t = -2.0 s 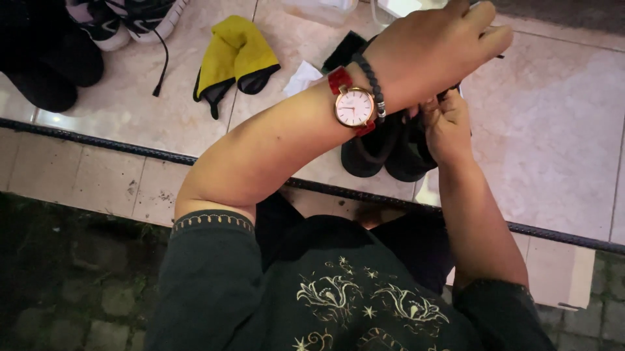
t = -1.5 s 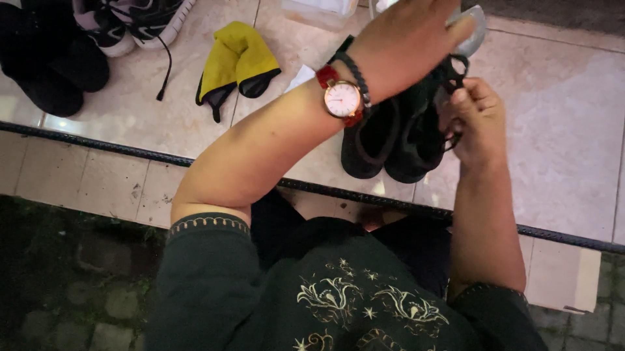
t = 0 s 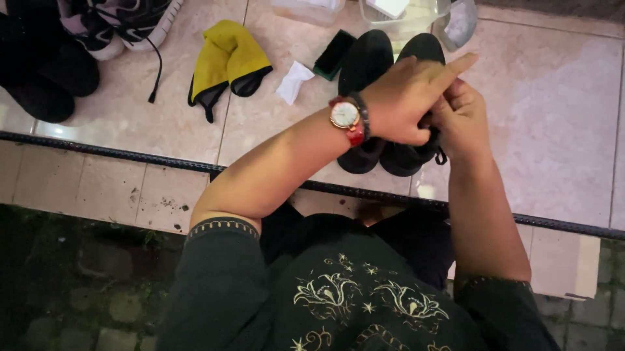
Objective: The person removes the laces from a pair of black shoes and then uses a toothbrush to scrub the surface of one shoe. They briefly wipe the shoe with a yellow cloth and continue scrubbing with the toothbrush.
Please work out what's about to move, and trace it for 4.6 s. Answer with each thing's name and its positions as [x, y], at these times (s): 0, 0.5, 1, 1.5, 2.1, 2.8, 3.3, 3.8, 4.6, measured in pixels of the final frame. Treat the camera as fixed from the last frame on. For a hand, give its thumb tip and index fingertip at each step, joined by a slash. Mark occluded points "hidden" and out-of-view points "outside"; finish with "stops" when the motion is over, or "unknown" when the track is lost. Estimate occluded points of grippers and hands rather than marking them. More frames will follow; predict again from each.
black shoelaces: [439, 141] [495, 104] [547, 106] [522, 105] [473, 103] [467, 62] [443, 42] [470, 67] [534, 84]
left hand: [427, 124]/[474, 57] [426, 76]/[419, 67] [393, 52]/[400, 50] [397, 105]/[396, 39] [448, 95]/[437, 86] unknown
right hand: [432, 93]/[427, 87] [537, 75]/[549, 86] [609, 102]/[613, 105] unknown

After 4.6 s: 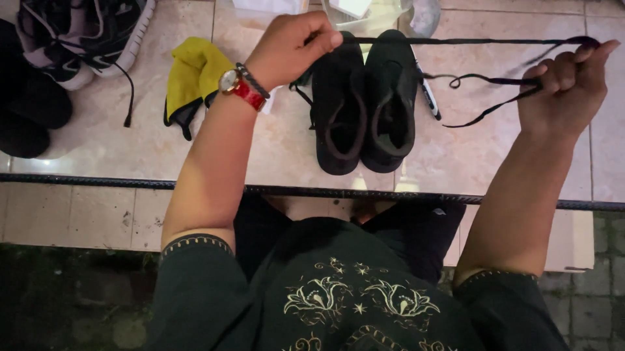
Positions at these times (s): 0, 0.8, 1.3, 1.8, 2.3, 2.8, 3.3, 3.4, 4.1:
black shoelaces: [493, 68] [523, 94] [434, 93] [453, 90] [501, 80] [524, 88] [549, 96] [518, 97] [461, 106]
left hand: [339, 36]/[324, 49] [314, 39]/[283, 56] [417, 77]/[419, 75] [395, 45]/[383, 62] [372, 56]/[358, 74] [383, 85]/[372, 92] [382, 113]/[382, 95] stops
right hand: [609, 47]/[576, 60] outside [430, 91]/[427, 65] [486, 56]/[482, 64] [589, 38]/[586, 41] unknown

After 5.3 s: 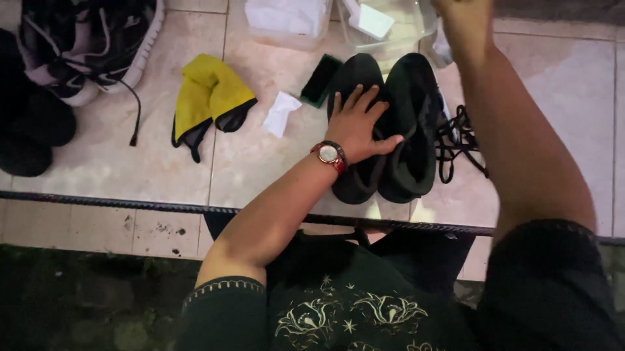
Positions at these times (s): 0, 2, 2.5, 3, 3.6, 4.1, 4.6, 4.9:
black and white toothbrush: hidden hidden hidden hidden [455, 107] [454, 105] [453, 82] [452, 82]
left hand: [400, 140]/[387, 105] [405, 155]/[385, 111] [404, 152]/[384, 111] [403, 149]/[387, 112] [401, 147]/[391, 119] stops
right hand: [432, 4]/outside [403, 50]/[401, 57] unknown

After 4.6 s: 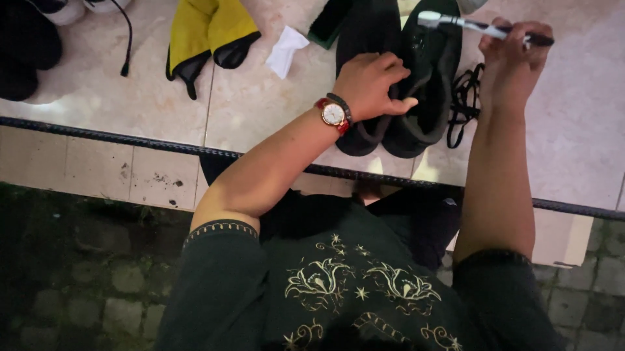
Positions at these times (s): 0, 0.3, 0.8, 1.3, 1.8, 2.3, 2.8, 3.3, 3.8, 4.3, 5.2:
black and white toothbrush: [485, 28] [485, 29] [492, 30] [477, 40] [491, 24] [483, 32] [481, 34] [487, 23] [477, 39] [484, 27] [483, 34]
right hand: [517, 28]/[521, 41] [521, 21]/[518, 30] [526, 22]/[527, 27] [523, 24]/[517, 32] [530, 19]/[524, 28] [515, 22]/[522, 27] [519, 23]/[513, 35] [516, 20]/[525, 30] [511, 26]/[514, 33] stops

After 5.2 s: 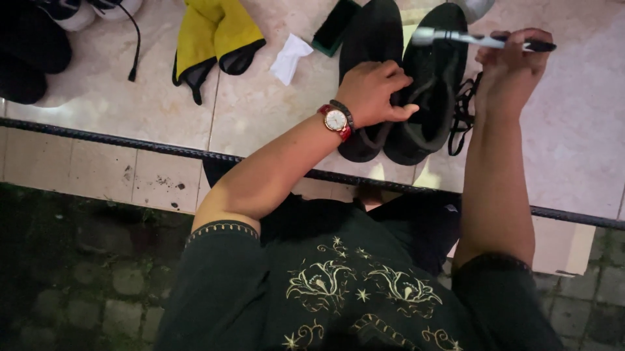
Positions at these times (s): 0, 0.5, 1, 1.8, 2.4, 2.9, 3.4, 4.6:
black and white toothbrush: [483, 41] [475, 49] [476, 39] [482, 33] [479, 46] [501, 26] [494, 43] [507, 36]
right hand: [515, 32]/[519, 38] [510, 37]/[512, 42] [503, 34]/[508, 40] [509, 35]/[512, 44] [514, 33]/[517, 37] [528, 24]/[531, 30] [533, 27]/[536, 34] [532, 42]/[539, 50]

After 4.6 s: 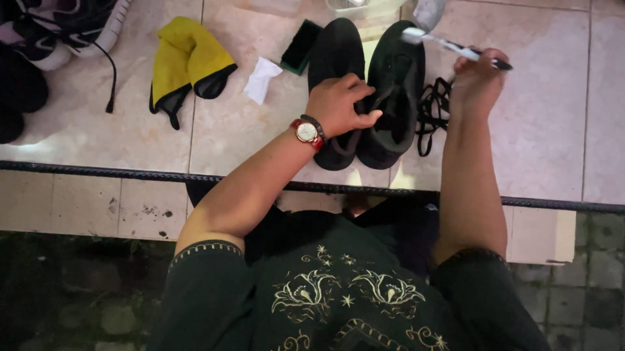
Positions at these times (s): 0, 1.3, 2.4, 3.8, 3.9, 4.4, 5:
black and white toothbrush: [457, 49] [450, 64] [435, 57] [435, 51] [438, 43] [430, 62] [466, 73]
left hand: [379, 115]/[373, 91] [407, 110]/[400, 81] [396, 108]/[399, 99] [396, 105]/[399, 104] [395, 105]/[399, 104] [394, 112]/[397, 98] [389, 93]/[381, 93]
right hand: [479, 53]/[486, 59] [467, 70]/[469, 74] [468, 60]/[465, 61] [457, 52]/[460, 51] [457, 49]/[461, 48] [460, 56]/[457, 60] [493, 86]/[488, 82]

